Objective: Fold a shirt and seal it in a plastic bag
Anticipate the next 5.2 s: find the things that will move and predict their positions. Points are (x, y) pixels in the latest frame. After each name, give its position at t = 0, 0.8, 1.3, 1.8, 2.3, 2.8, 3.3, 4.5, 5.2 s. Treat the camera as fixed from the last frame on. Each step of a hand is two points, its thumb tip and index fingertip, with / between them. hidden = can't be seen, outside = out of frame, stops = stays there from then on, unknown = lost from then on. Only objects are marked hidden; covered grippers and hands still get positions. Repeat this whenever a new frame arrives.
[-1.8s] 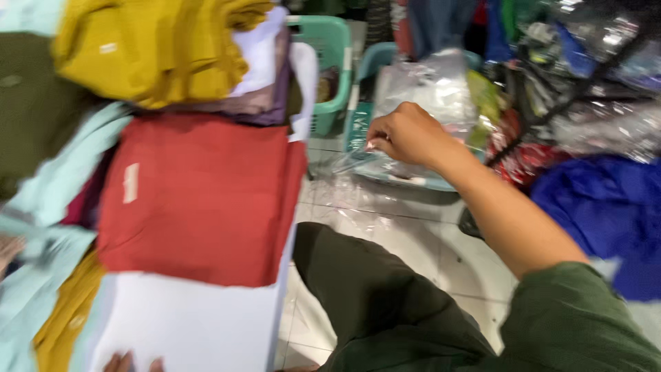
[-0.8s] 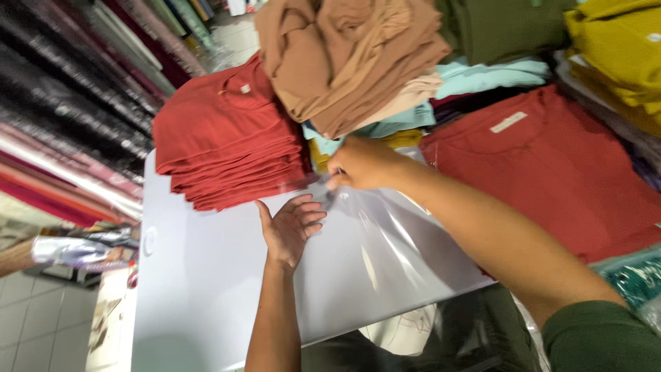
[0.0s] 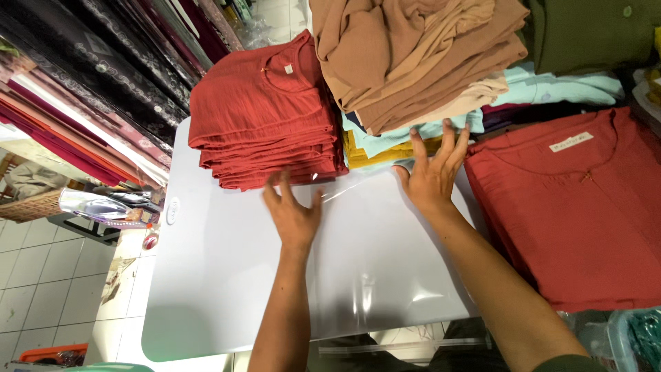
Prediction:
clear plastic bag: (390, 256) (381, 244) (375, 245) (374, 246) (377, 245) (376, 242) (389, 239) stops
left hand: (319, 193)/(288, 168) (299, 178)/(288, 150) (299, 175)/(287, 146) (306, 173)/(285, 144) (339, 186)/(288, 140) (342, 186)/(287, 140) (336, 189)/(287, 141) (350, 222)/(334, 198) (578, 311)/(588, 281)
right hand: (396, 164)/(413, 128) (400, 159)/(406, 123) (399, 160)/(407, 126) (399, 160)/(407, 128) (401, 158)/(409, 121) (401, 150)/(407, 117) (401, 161)/(408, 123) (409, 212)/(403, 186) outside

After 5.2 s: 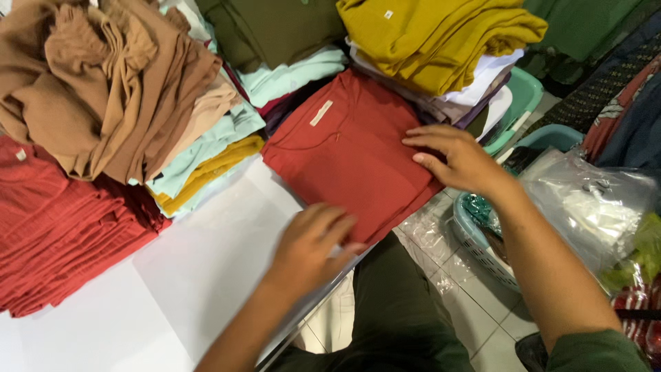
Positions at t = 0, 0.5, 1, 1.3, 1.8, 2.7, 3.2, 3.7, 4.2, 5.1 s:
clear plastic bag: (232, 258) (232, 258) (232, 258) (232, 258) (232, 258) (232, 258) (232, 258) (243, 271) (160, 333) (113, 354)
folded red shirt: (353, 155) (353, 155) (359, 159) (361, 160) (364, 160) (356, 161) (326, 157) (316, 161) (226, 251) (215, 240)
left hand: (361, 244)/(354, 218) (367, 207)/(371, 184) (366, 231)/(352, 201) (338, 227)/(328, 221) (311, 198)/(317, 210) (309, 160)/(293, 155) (247, 145)/(299, 150) (255, 248)/(243, 230) (176, 307)/(141, 301) (205, 342)/(206, 347)
right hand: (412, 156)/(404, 144) (447, 131)/(445, 125) (418, 112)/(426, 121) (410, 134)/(425, 113) (410, 149)/(407, 133) (365, 133)/(358, 110) (272, 165)/(310, 139) (313, 169)/(296, 148) (210, 270)/(182, 251) (206, 250)/(179, 232)

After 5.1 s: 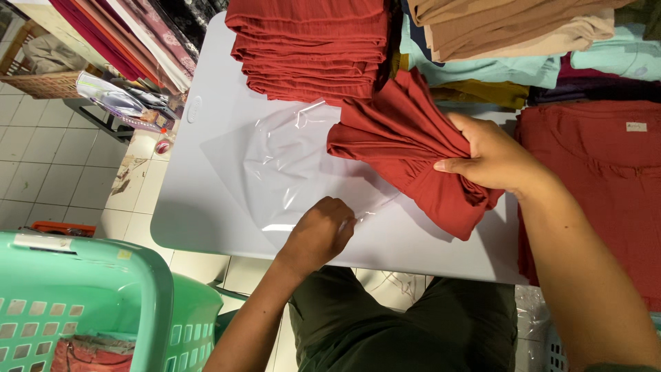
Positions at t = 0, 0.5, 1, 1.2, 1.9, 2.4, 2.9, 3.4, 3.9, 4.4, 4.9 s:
clear plastic bag: (294, 170) (295, 167) (288, 167) (284, 164) (267, 157) (263, 159) (268, 152) (315, 118) (323, 126) (326, 141) (341, 144)
folded red shirt: (418, 155) (437, 151) (408, 179) (407, 191) (400, 197) (399, 183) (377, 183) (384, 147) (373, 155) (364, 165) (372, 169)
left hand: (353, 221)/(351, 226) (339, 202)/(346, 198) (351, 205)/(345, 186) (339, 203)/(342, 183) (317, 179)/(334, 146) (309, 187)/(332, 150) (331, 187)/(361, 144) (336, 210)/(323, 193) (332, 148)/(314, 133) (338, 160)/(328, 150) (304, 159)/(303, 162)
right hand: (435, 163)/(425, 128) (457, 166)/(447, 115) (438, 203)/(428, 171) (446, 210)/(420, 188) (441, 200)/(395, 189) (419, 184)/(392, 162) (390, 186)/(374, 163) (406, 167)/(402, 148) (394, 175)/(386, 144) (385, 178)/(378, 140) (392, 182)/(389, 148)

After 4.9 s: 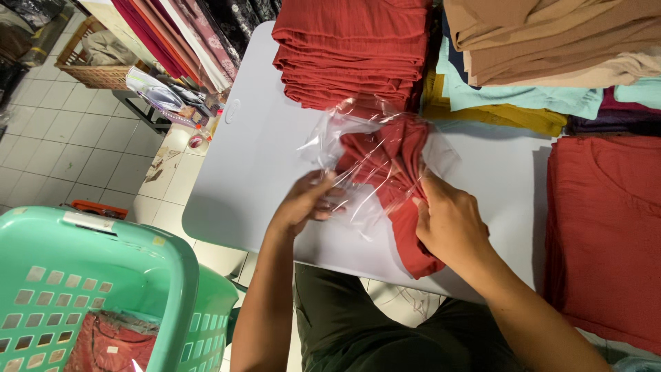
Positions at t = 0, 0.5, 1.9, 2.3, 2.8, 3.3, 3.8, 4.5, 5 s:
clear plastic bag: (372, 160) (369, 152) (350, 146) (347, 145) (349, 148) (339, 151) (347, 158) (341, 165) (339, 179)
folded red shirt: (400, 186) (400, 185) (386, 170) (386, 181) (385, 180) (361, 197) (370, 198) (366, 203) (355, 219)
left hand: (335, 171)/(332, 173) (403, 202)/(383, 168) (359, 209)/(387, 193) (348, 209)/(355, 179) (319, 221)/(329, 181) (328, 210)/(323, 176) (334, 206)/(337, 180) (343, 224)/(298, 190) (307, 200)/(278, 189)
right hand: (418, 201)/(418, 167) (416, 204)/(410, 176) (404, 189)/(390, 141) (396, 203)/(389, 156) (400, 188)/(394, 151) (390, 186)/(382, 150) (354, 199)/(341, 185) (344, 194)/(354, 137) (327, 200)/(334, 150)

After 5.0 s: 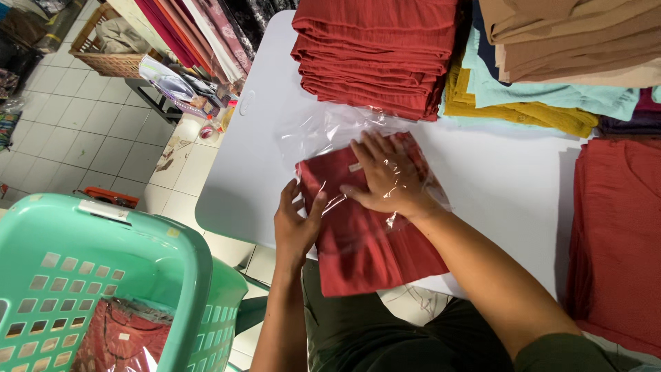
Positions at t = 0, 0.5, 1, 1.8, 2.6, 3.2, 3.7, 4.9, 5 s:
clear plastic bag: (356, 174) (401, 180) (391, 175) (406, 172) (412, 183) (419, 188) (457, 190) (352, 178) (353, 176)
folded red shirt: (372, 215) (402, 230) (393, 220) (407, 215) (419, 218) (421, 217) (450, 212) (376, 200) (374, 197)
left hand: (324, 194)/(294, 182) (344, 185)/(331, 178) (338, 193)/(322, 195) (360, 199)/(346, 202) (464, 287)/(489, 240) (463, 283)/(481, 246) (478, 257)/(502, 214) (429, 262)/(430, 188) (425, 259)/(425, 185)
right hand: (343, 195)/(352, 143) (368, 199)/(358, 172) (335, 194)/(331, 169) (391, 189)/(427, 144) (499, 220)/(493, 217) (500, 250)/(487, 233) (535, 256)/(529, 241) (446, 197)/(434, 184) (452, 200)/(440, 185)

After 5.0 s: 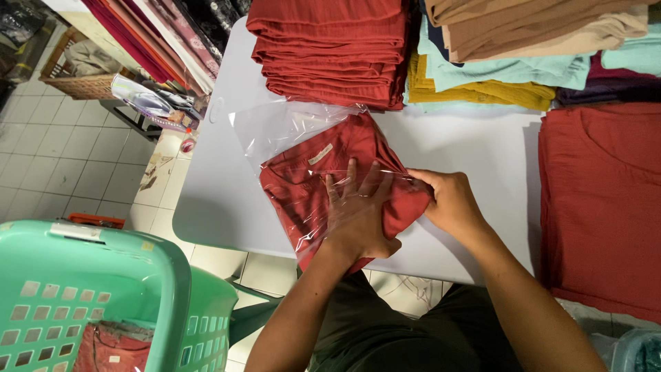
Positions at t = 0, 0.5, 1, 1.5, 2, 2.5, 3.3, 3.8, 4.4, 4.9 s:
clear plastic bag: (320, 174) (332, 167) (327, 167) (320, 166) (315, 159) (312, 158) (301, 159) (311, 158) (312, 169) (309, 155)
folded red shirt: (343, 192) (347, 190) (346, 195) (339, 187) (339, 187) (337, 184) (322, 177) (324, 177) (328, 191) (314, 173)
left hand: (396, 248)/(391, 176) (398, 254)/(406, 204) (289, 242)/(298, 226) (293, 248)/(298, 240) (285, 241)/(283, 223) (285, 237)/(288, 225) (275, 240)/(277, 228) (310, 234)/(281, 221) (363, 266)/(364, 257) (345, 195)/(345, 177)
right hand: (420, 188)/(407, 174) (422, 182)/(413, 171) (342, 263)/(327, 236) (282, 186)/(266, 156) (277, 173)/(257, 155) (289, 154)/(286, 146) (274, 135)/(270, 125) (352, 199)/(364, 152) (394, 190)/(392, 172) (390, 178)/(384, 173)

